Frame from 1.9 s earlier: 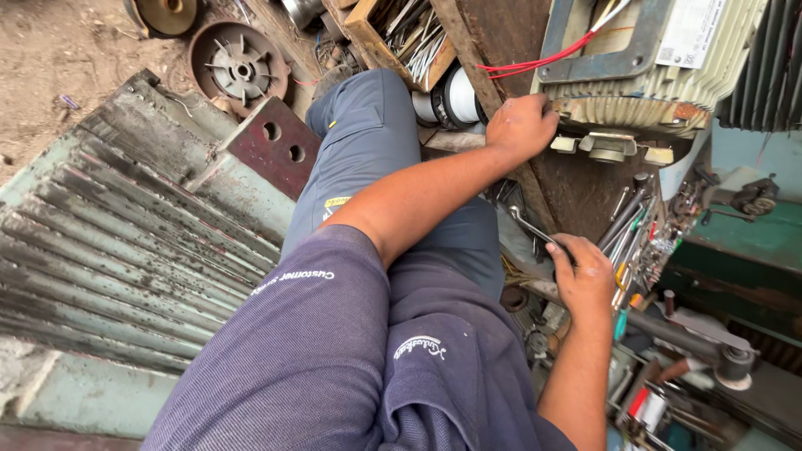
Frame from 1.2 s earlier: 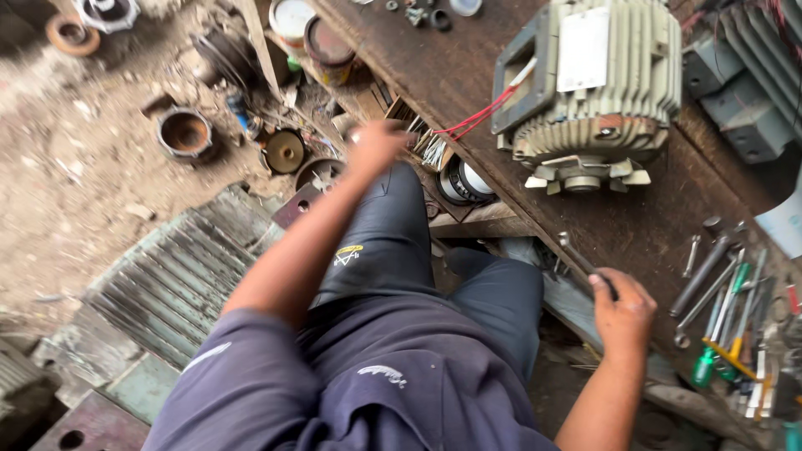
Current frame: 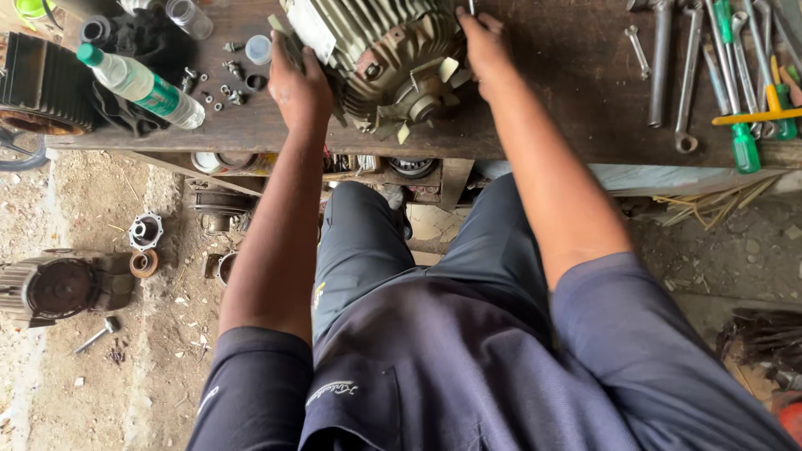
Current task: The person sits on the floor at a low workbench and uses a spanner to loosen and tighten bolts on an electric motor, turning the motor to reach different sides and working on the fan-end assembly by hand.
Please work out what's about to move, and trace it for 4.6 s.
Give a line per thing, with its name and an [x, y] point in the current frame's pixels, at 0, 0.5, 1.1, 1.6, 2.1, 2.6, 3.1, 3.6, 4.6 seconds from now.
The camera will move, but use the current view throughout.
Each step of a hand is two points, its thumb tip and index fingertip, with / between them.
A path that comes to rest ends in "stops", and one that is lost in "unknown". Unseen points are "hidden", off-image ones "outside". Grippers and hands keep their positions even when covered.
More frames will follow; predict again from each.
pale green finned electric motor: [382, 44] [363, 20] [369, 25] [396, 102] [406, 137] stops
long steel ring spanner: [471, 9] outside hidden hidden [480, 212] [461, 189] [462, 183] [467, 184] [475, 185]
left hand: [307, 22]/outside [307, 31]/[271, 9] [304, 28]/outside unknown
right hand: outside outside outside [487, 34]/[476, 46] [486, 210]/[488, 201] [460, 186]/[461, 179] [455, 177]/[458, 170] [416, 155]/[404, 152] [483, 185]/[485, 177]

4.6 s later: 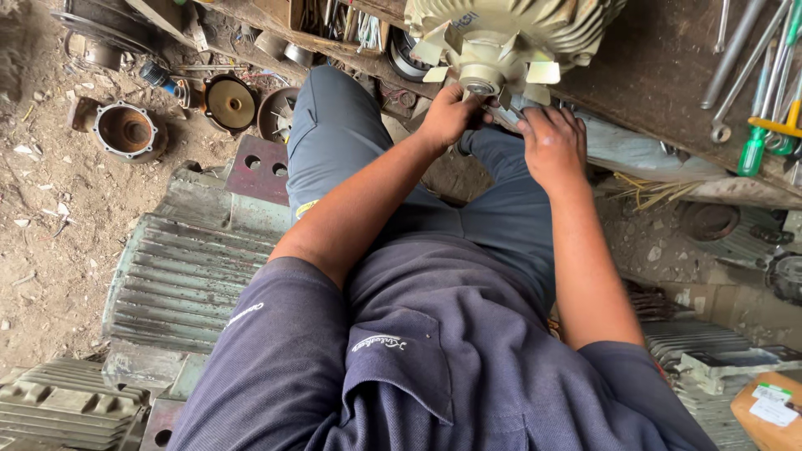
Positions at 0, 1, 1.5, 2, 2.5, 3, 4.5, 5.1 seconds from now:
long steel ring spanner: [509, 115] [481, 120] [519, 107] [512, 109] [500, 110] [489, 110] hidden [530, 116]
left hand: [497, 80]/[504, 86] [487, 89]/[486, 101] [500, 77]/[511, 84] [485, 88]/[491, 88] [477, 90]/[475, 82] [488, 83]/[495, 78] [489, 104]/[489, 108] [492, 81]/[505, 89]
right hand: [518, 118]/[522, 109] [471, 113]/[470, 95] [527, 116]/[533, 107] [511, 106]/[515, 107] [464, 96]/[468, 71] [481, 114]/[489, 101] [456, 113]/[457, 98] [546, 132]/[549, 123]

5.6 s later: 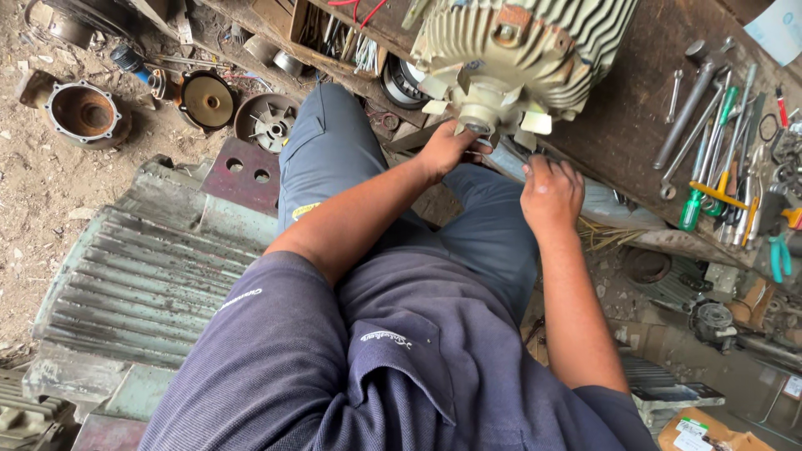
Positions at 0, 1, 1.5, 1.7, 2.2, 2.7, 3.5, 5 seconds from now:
long steel ring spanner: [516, 153] [516, 193] [514, 24] hidden hidden hidden [529, 29] [618, 149]
left hand: [485, 121]/[494, 124] [466, 173]/[462, 166] [499, 41]/outside [495, 47]/outside [481, 42]/[488, 5] [481, 43]/outside [482, 43]/[491, 10] [532, 100]/[564, 82]
right hand: [527, 168]/[532, 165] [541, 212]/[547, 197] outside outside outside outside [602, 19]/[604, 18] [633, 158]/[649, 173]

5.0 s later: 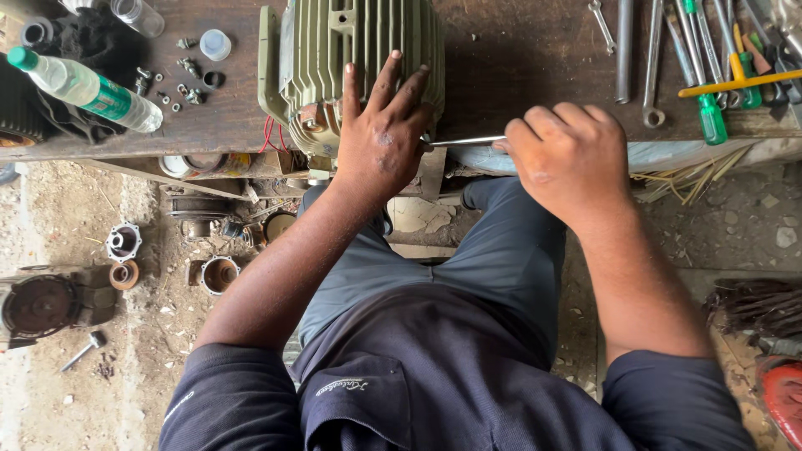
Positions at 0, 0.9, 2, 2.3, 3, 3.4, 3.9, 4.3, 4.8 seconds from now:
long steel ring spanner: [482, 140] [431, 135] [488, 131] [487, 138] [491, 139] [488, 139] [430, 191] [284, 181] [287, 202]
left hand: [414, 136]/[431, 107] [409, 128]/[427, 103] [410, 132]/[429, 109] [407, 131]/[424, 112] [411, 131]/[425, 112] [417, 130]/[430, 115] [354, 210]/[353, 189] [282, 191]/[283, 179] [313, 188]/[309, 178]
right hand: [505, 139]/[524, 144] [473, 128]/[477, 130] [507, 136]/[537, 129] [511, 138]/[538, 138] [510, 144]/[538, 140] [512, 142]/[531, 140] [445, 205]/[441, 185] [289, 186]/[274, 168] [347, 215]/[349, 203]

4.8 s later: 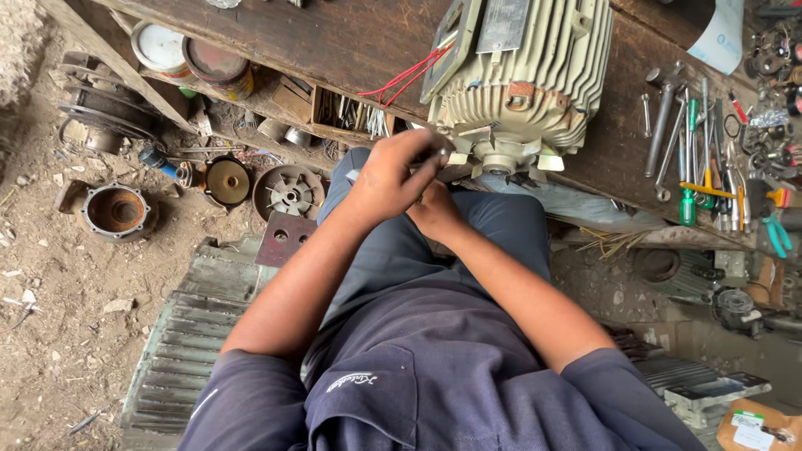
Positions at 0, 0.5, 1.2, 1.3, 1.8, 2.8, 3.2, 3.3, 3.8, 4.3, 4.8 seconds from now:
long steel ring spanner: [395, 165] [375, 145] [385, 135] [389, 136] [394, 131] [406, 126] [400, 114] [399, 112] [409, 109] [423, 101] [434, 103]
left hand: [434, 162]/[434, 151] [439, 140]/[421, 122] [437, 141]/[415, 146] [440, 142]/[423, 154] [457, 135]/[460, 140] [459, 137]/[454, 131] [456, 137]/[450, 131] [455, 137]/[449, 132] [446, 137]/[443, 132] [435, 138]/[433, 132] [429, 137]/[425, 128]
right hand: [397, 195]/[400, 183] [412, 205]/[412, 192] [439, 233]/[434, 205] [454, 194]/[450, 155] [337, 151]/[314, 112] [321, 147]/[346, 130] [316, 120]/[338, 112] [319, 117]/[339, 108] [358, 102]/[368, 89] [412, 101]/[407, 85] [477, 105]/[444, 84]

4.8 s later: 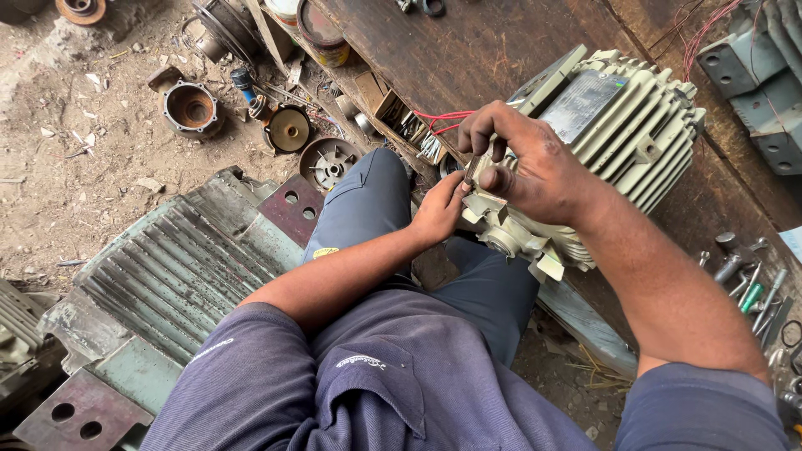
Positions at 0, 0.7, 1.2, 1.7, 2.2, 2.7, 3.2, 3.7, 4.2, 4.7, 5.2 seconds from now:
long steel ring spanner: [476, 159] [470, 157] [472, 156] [481, 164] [479, 170] [458, 156] [602, 186] [547, 152] [544, 189] [579, 201] [596, 232]
left hand: [466, 186]/[469, 177] [466, 180]/[476, 173] [475, 184]/[483, 178] [476, 188]/[481, 181] [476, 189]/[479, 179] [462, 171]/[465, 162] [529, 194]/[528, 175] [531, 193]/[540, 158] [524, 192]/[531, 158] [524, 192]/[549, 161] [523, 190]/[548, 159]
right hand: [484, 183]/[478, 147] [462, 139]/[457, 130] [457, 135]/[453, 122] [471, 167]/[473, 147] [481, 157]/[483, 159] [442, 147]/[446, 132] [633, 167]/[635, 161] [515, 115]/[525, 91] [551, 179]/[580, 176] [666, 285]/[641, 255] [707, 380]/[655, 327]

